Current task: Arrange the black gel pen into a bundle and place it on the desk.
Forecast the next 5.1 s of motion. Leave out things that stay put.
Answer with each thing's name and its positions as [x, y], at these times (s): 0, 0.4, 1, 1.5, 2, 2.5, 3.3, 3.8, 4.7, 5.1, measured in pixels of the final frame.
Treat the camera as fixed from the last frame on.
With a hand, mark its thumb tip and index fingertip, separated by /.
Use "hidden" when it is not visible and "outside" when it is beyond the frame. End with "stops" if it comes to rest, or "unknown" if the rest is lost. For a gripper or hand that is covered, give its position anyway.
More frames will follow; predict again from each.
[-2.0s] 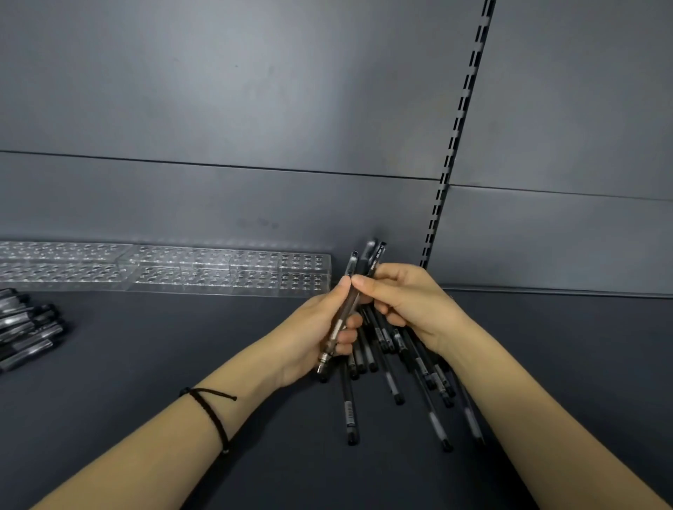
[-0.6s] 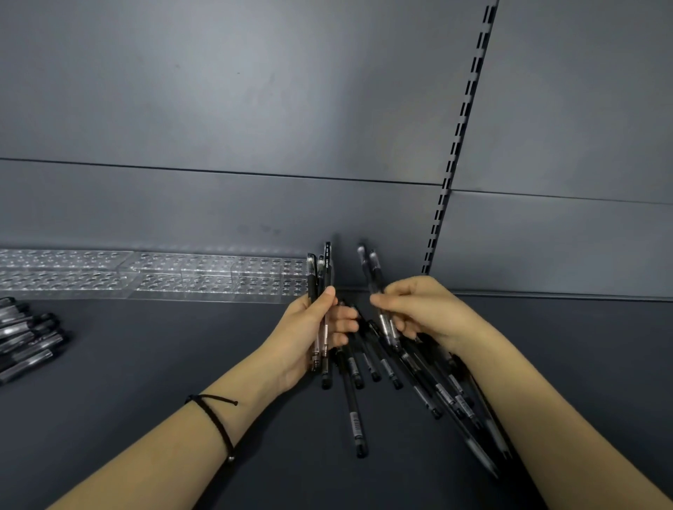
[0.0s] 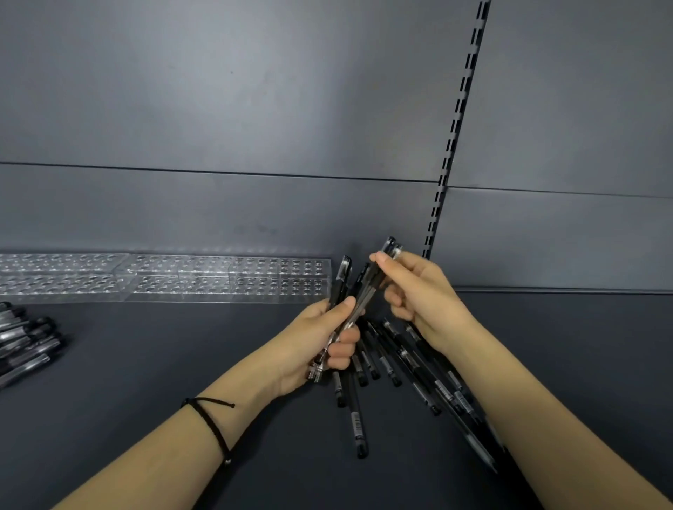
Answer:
bundle of black gel pens: [343, 313] [340, 309] [297, 292] [305, 294] [297, 292] [307, 298] [301, 292] [280, 289] [299, 297] [322, 310]
left hand: [358, 296]/[364, 311] [362, 300]/[354, 312] [320, 274]/[318, 284] [328, 279]/[324, 293] [322, 279]/[324, 282] [327, 282]/[336, 284] [319, 271]/[323, 268] [312, 270]/[304, 276] [330, 282]/[328, 288] [357, 295]/[363, 298]
right hand: [373, 256]/[368, 271] [369, 257]/[366, 275] [343, 335]/[366, 306] [357, 339]/[375, 331] [355, 340]/[374, 333] [345, 299]/[343, 305] [330, 301]/[338, 326] [310, 352]/[348, 327] [359, 327]/[367, 326] [355, 277]/[354, 283]

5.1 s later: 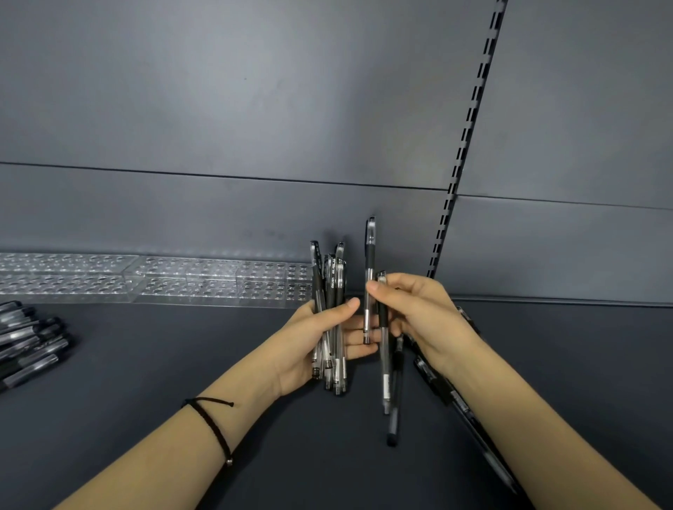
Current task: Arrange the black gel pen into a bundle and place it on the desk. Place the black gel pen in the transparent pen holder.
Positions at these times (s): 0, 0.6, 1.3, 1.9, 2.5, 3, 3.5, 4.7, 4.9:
bundle of black gel pens: [329, 318] [358, 323] [353, 313] [346, 317] [333, 304] [166, 285] [32, 259] [40, 269] [45, 268]
black gel pen: hidden hidden hidden hidden hidden hidden [105, 216] [63, 237] [63, 237]
black gel pen: hidden hidden hidden hidden hidden hidden hidden [78, 244] [90, 238]
left hand: [366, 303]/[370, 306] [383, 333]/[381, 320] [394, 333]/[379, 330] [384, 337]/[377, 333] [368, 314]/[359, 316] [196, 290]/[222, 280] [72, 249]/[88, 247] [80, 254]/[86, 254] [83, 256]/[96, 252]
right hand: [363, 285]/[362, 291] [387, 258]/[387, 259] [328, 259]/[321, 244] [332, 240]/[314, 254] [369, 231]/[363, 229] [217, 258]/[212, 259] [153, 192]/[156, 205] [79, 202]/[95, 225] [96, 200]/[96, 210]

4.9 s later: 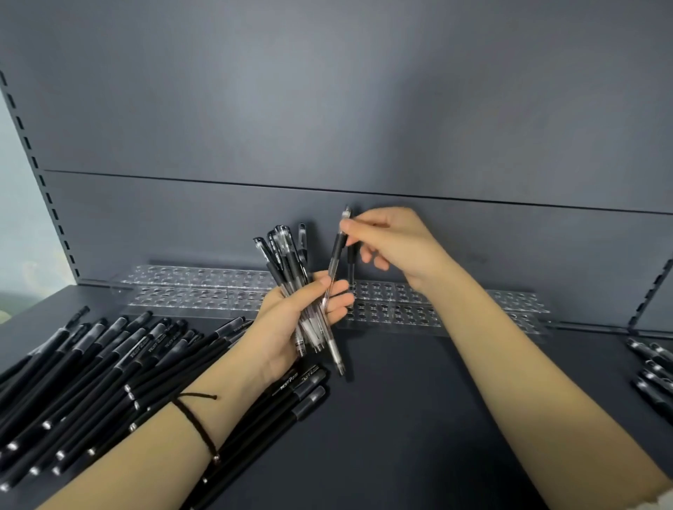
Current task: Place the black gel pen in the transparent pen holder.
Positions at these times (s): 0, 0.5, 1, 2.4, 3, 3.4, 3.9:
bundle of black gel pens: [296, 290] [293, 295] [296, 292] [303, 295] [297, 293] [303, 298] [310, 300]
black gel pen: [334, 261] [367, 234] [352, 266] hidden hidden hidden hidden
black gel pen: hidden hidden hidden hidden [386, 222] [377, 245] [367, 267]
left hand: [331, 279]/[337, 275] [328, 291]/[321, 288] [330, 281]/[335, 271] [333, 283]/[338, 287] [326, 276]/[337, 280] [332, 276]/[330, 292] [339, 283]/[337, 298]
right hand: [343, 223]/[341, 233] [378, 193]/[384, 201] [346, 217]/[358, 231] [347, 231]/[360, 213] [408, 171]/[399, 186] [385, 204]/[392, 229] [367, 229]/[374, 250]

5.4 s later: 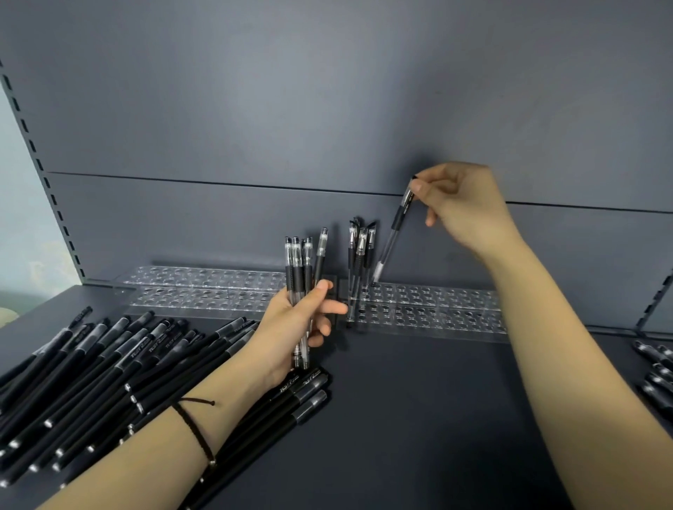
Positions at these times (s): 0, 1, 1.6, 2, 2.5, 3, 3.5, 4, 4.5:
bundle of black gel pens: [303, 297] [310, 297] [301, 300] [307, 300] [315, 298] [313, 310] [315, 310] [313, 306] [320, 310]
black gel pen: hidden [335, 291] [379, 253] [374, 259] hidden hidden hidden hidden hidden
black gel pen: hidden hidden hidden hidden [337, 283] [393, 240] [393, 238] [385, 260] hidden
black gel pen: hidden hidden hidden hidden hidden [331, 285] [329, 287] [331, 282] [346, 277]
left hand: [329, 279]/[338, 288] [339, 279]/[346, 288] [322, 275]/[317, 290] [326, 275]/[336, 288] [338, 279]/[340, 280] [335, 283]/[343, 287] [325, 285]/[321, 310] [326, 275]/[325, 290] [342, 284]/[346, 279]
right hand: [412, 180]/[412, 184] [344, 230]/[351, 228] [388, 198]/[390, 195] [379, 210]/[381, 207] [344, 227]/[349, 229] [404, 183]/[400, 180] [405, 191]/[405, 185] [405, 189]/[390, 192] [354, 225]/[360, 231]

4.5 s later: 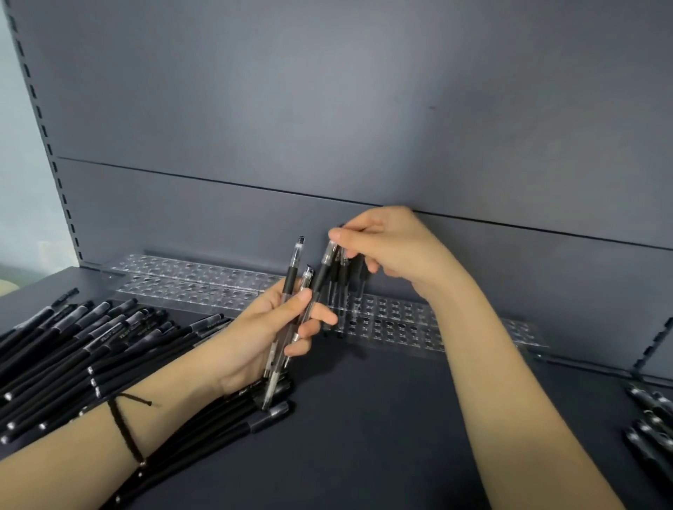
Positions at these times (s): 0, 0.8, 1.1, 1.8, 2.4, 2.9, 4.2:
bundle of black gel pens: [288, 314] [267, 315] [274, 320] [285, 308] hidden hidden hidden
black gel pen: [319, 284] [385, 249] [367, 267] hidden hidden hidden hidden
black gel pen: hidden hidden hidden hidden [342, 275] [383, 257] hidden
black gel pen: hidden hidden hidden hidden [286, 299] [282, 303] [396, 243]
left hand: [312, 290]/[321, 285] [287, 281]/[301, 289] [290, 300]/[292, 295] [304, 288]/[309, 290] [301, 290]/[315, 295] [296, 290]/[307, 297] [359, 395]/[353, 373]
right hand: [331, 232]/[338, 239] [396, 205]/[395, 210] [365, 226]/[373, 216] [308, 254]/[316, 258] [364, 222]/[361, 213] [407, 216]/[408, 206] [407, 196]/[407, 208]

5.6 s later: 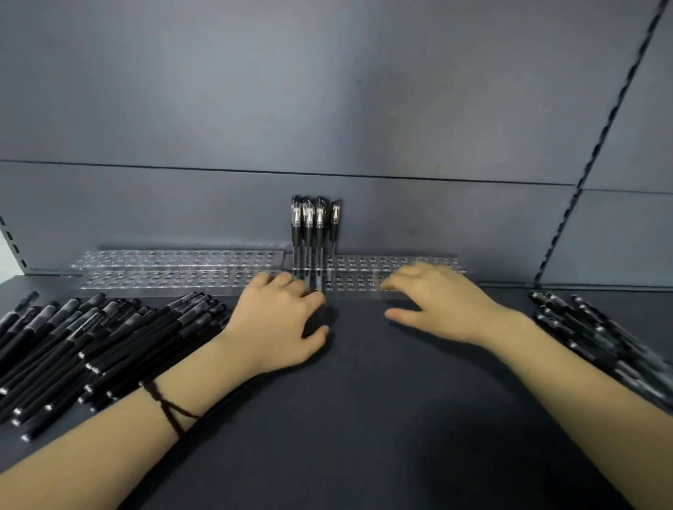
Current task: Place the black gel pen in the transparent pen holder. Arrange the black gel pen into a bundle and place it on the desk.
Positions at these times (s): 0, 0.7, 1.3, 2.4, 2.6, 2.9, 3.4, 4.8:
small bunch of black gel pens: hidden hidden hidden [574, 298] [570, 298] [565, 297] [554, 296] [558, 282]
loose bunch of black gel pens: [594, 342] [594, 342] [594, 342] [588, 346] [580, 343] [584, 338] [585, 329] [587, 342]
left hand: [323, 332]/[305, 316] [587, 339]/[529, 302] [573, 304]/[546, 301] [567, 283]/[584, 290] [564, 284]/[583, 288] [561, 284]/[579, 286] [555, 279]/[571, 287] [569, 277]/[575, 273]
right hand: [382, 309]/[379, 284] [585, 340]/[562, 311] [591, 330]/[601, 327] [580, 323]/[589, 321] [575, 327]/[579, 308] [585, 332]/[576, 305] [581, 322]/[586, 320] [589, 345]/[590, 330]

